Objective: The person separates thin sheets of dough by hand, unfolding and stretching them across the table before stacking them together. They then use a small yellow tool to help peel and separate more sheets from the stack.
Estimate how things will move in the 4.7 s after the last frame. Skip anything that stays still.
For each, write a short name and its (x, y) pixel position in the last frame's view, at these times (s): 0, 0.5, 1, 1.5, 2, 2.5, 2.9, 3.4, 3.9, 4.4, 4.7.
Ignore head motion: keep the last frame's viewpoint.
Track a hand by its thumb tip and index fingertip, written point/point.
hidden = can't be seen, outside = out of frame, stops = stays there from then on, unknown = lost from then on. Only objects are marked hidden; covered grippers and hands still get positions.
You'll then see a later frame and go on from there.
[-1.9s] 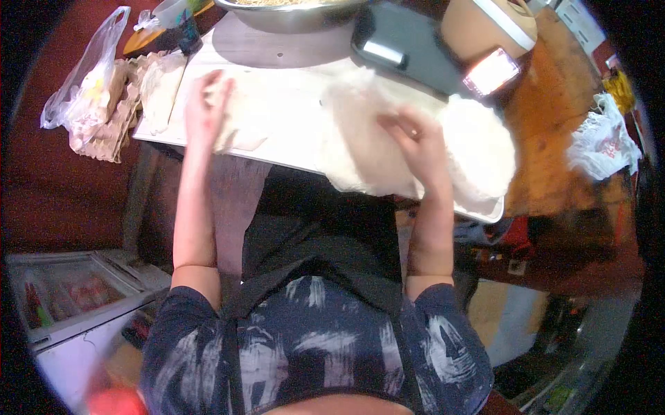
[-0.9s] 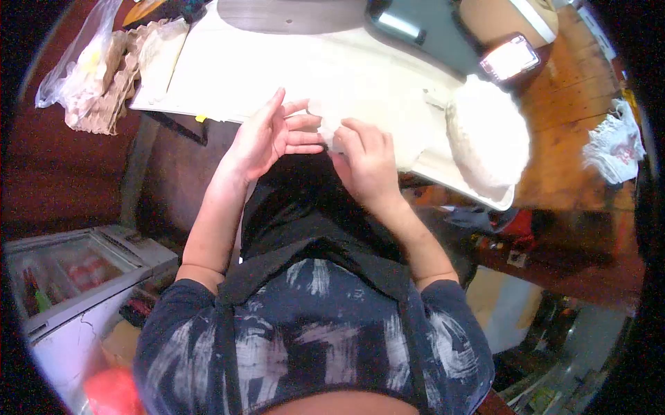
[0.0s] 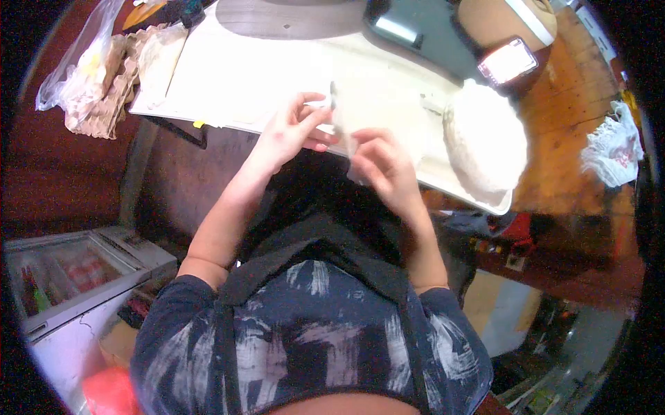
round thin dough sheet: (374, 119) (366, 132) (367, 131) (348, 109) (367, 143) (365, 150) (373, 155) (362, 157) stops
left hand: (326, 106)/(323, 98) (322, 114)/(319, 100) (319, 115)/(320, 95) (339, 52)/(347, 39) (388, 133)/(385, 123) (386, 128)/(383, 119) (384, 124)/(379, 119) (388, 126)/(370, 122) (373, 123)/(361, 122) (379, 127)/(371, 120) (369, 119)/(365, 105)
right hand: (356, 157)/(363, 155) (376, 145)/(381, 142) (376, 91)/(387, 70) (384, 100)/(389, 84) (406, 133)/(404, 126) (398, 129)/(400, 121) (400, 130)/(409, 121) (392, 121)/(386, 121) (389, 124)/(396, 111) (383, 122)/(393, 112) (388, 126)/(397, 113)

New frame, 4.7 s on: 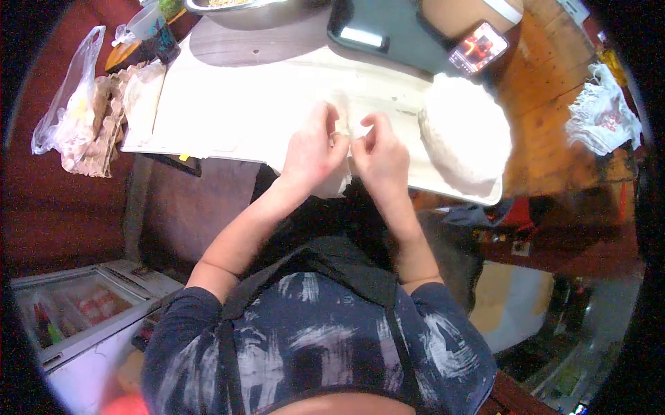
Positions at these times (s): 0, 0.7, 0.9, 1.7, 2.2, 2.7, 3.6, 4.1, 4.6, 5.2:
round thin dough sheet: (339, 171) (341, 158) (350, 147) (354, 134) (346, 165) (353, 135) (354, 111) (338, 123) (331, 135) (328, 134)
torn thin dough sheet: hidden hidden (325, 152) (332, 160) (331, 172) (328, 163) (313, 162) (303, 147) (304, 152) (303, 146)
left hand: (339, 132)/(333, 119) (335, 129)/(330, 107) (329, 126)/(325, 106) (322, 124)/(322, 87) (330, 129)/(334, 106) (317, 124)/(325, 99) (300, 120)/(301, 91) (283, 124)/(289, 90) (292, 125)/(291, 110) (284, 116)/(286, 91)
right hand: (359, 136)/(366, 121) (357, 125)/(361, 123) (369, 124)/(374, 121) (380, 116)/(383, 115) (349, 123)/(350, 115) (378, 113)/(377, 107) (311, 123)/(312, 114) (314, 115)/(318, 107) (318, 109)/(323, 100) (326, 102)/(329, 100)

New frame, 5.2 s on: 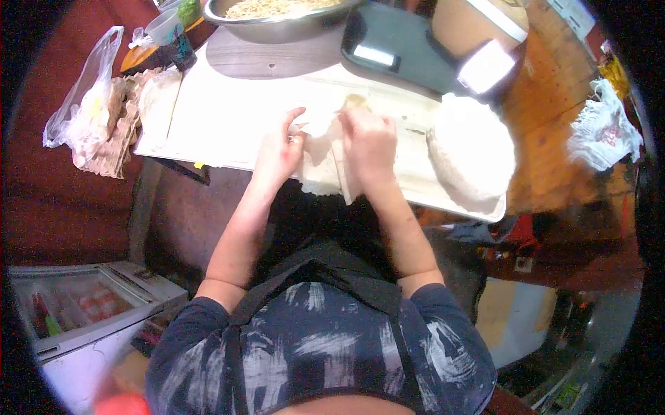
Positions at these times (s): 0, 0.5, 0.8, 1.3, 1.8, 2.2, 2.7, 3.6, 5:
round thin dough sheet: (341, 150) (341, 159) (349, 156) (344, 157) (341, 153) (346, 147) (355, 147) (340, 152) (387, 134)
torn thin dough sheet: (317, 161) (316, 168) (313, 171) (314, 174) (307, 163) (302, 152) (302, 152) (289, 147) (280, 126)
left hand: (299, 131)/(302, 107) (307, 136)/(299, 120) (309, 132)/(299, 112) (307, 130)/(306, 113) (304, 123)/(297, 117) (286, 107)/(287, 117) (282, 109)/(282, 117) (276, 99)/(275, 113) (230, 93)/(234, 102)
right hand: (341, 119)/(343, 118) (330, 117)/(331, 113) (318, 132)/(319, 130) (321, 129)/(321, 115) (340, 108)/(348, 108) (374, 100)/(377, 103) (386, 105)/(388, 108) (342, 102)/(349, 103) (424, 96)/(424, 106)

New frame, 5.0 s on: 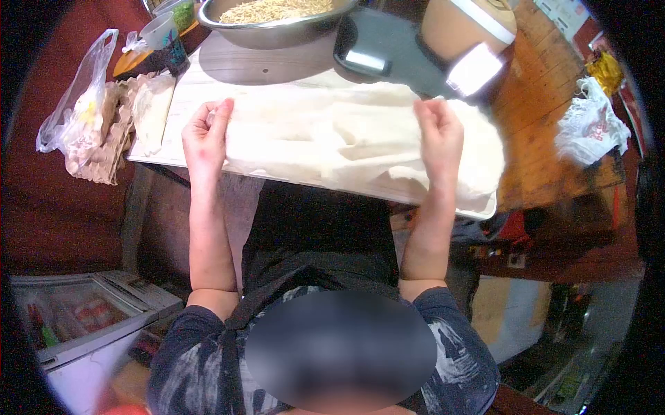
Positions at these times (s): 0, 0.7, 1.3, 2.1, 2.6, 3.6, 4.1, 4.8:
round thin dough sheet: (382, 137) (366, 152) (365, 145) (381, 120) (334, 127) (383, 129) (396, 134) (467, 132)
torn thin dough sheet: (279, 130) (287, 152) (285, 142) (305, 120) (285, 125) (286, 122) (280, 119) (225, 129)
left hand: (228, 97)/(232, 107) (319, 103)/(310, 96) (316, 88)/(302, 93) (293, 61)/(291, 73) (278, 63)/(284, 72) (282, 77)/(282, 84) (257, 71)/(258, 76) (214, 73)/(213, 81)
right hand: (417, 99)/(416, 109) (330, 117)/(326, 102) (343, 86)/(358, 87) (406, 74)/(405, 87) (350, 103)/(340, 104) (408, 83)/(406, 86) (438, 88)/(435, 92) (504, 88)/(500, 89)

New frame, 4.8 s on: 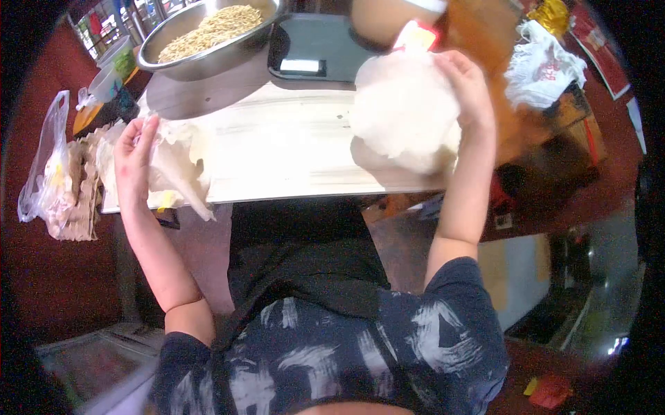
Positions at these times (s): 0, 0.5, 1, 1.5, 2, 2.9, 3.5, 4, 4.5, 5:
round thin dough sheet: (405, 109) (409, 121) (404, 126) stops
torn thin dough sheet: (177, 166) (180, 164) (186, 138) (102, 173) (107, 166) stops
thin stack of round dough sheets: (187, 171) (187, 171) (187, 171) (187, 171) (185, 160) (286, 160) stops
small yellow tool: (166, 201) (166, 201) (166, 201) (166, 201) (166, 201) (166, 201) (259, 204) (260, 205) (261, 204) (267, 198)
left hand: (154, 117)/(155, 124) (157, 121)/(158, 127) (147, 77)/(147, 80) (125, 142)/(114, 134) (201, 176)/(200, 171) (246, 203)/(240, 188) (251, 213)/(248, 208) (252, 214)/(249, 209) (253, 206)/(258, 202) (261, 206)/(264, 197)
right hand: (435, 56)/(431, 58) (443, 110)/(446, 95) (380, 116)/(379, 102) (360, 131)/(358, 119) (313, 172)/(313, 162) (301, 202)/(293, 194) (290, 207)/(290, 198) (270, 199)/(267, 192) (271, 202)/(267, 196) (266, 199)/(266, 191)

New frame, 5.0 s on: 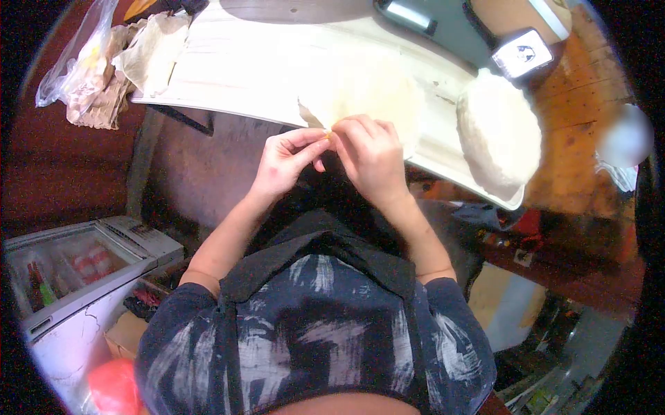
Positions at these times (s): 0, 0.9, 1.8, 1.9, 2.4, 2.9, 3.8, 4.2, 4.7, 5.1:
thin stack of round dough sheets: (366, 102) (365, 103) (367, 98) (367, 97) (364, 95) (366, 90) (364, 84) (364, 84) (369, 79) (368, 86)
small yellow tool: (327, 135) (328, 144) (331, 136) (331, 137) (334, 125) (329, 118) (317, 120) (327, 126) (318, 113) (323, 136)
left hand: (324, 142)/(330, 133) (328, 130)/(326, 133) (330, 125)/(329, 129) (328, 123)/(326, 131) (325, 121)/(318, 113) (319, 114)/(311, 102) (313, 100)/(305, 84) (319, 102)/(318, 73) (302, 95)/(306, 49) (309, 101)/(318, 59)
right hand: (335, 137)/(340, 129) (334, 131)/(341, 126) (341, 125)/(345, 121) (339, 126)/(343, 122) (341, 122)/(348, 116) (344, 111)/(342, 95) (350, 99)/(348, 81) (333, 99)/(333, 86) (365, 86)/(365, 80) (338, 93)/(339, 85)

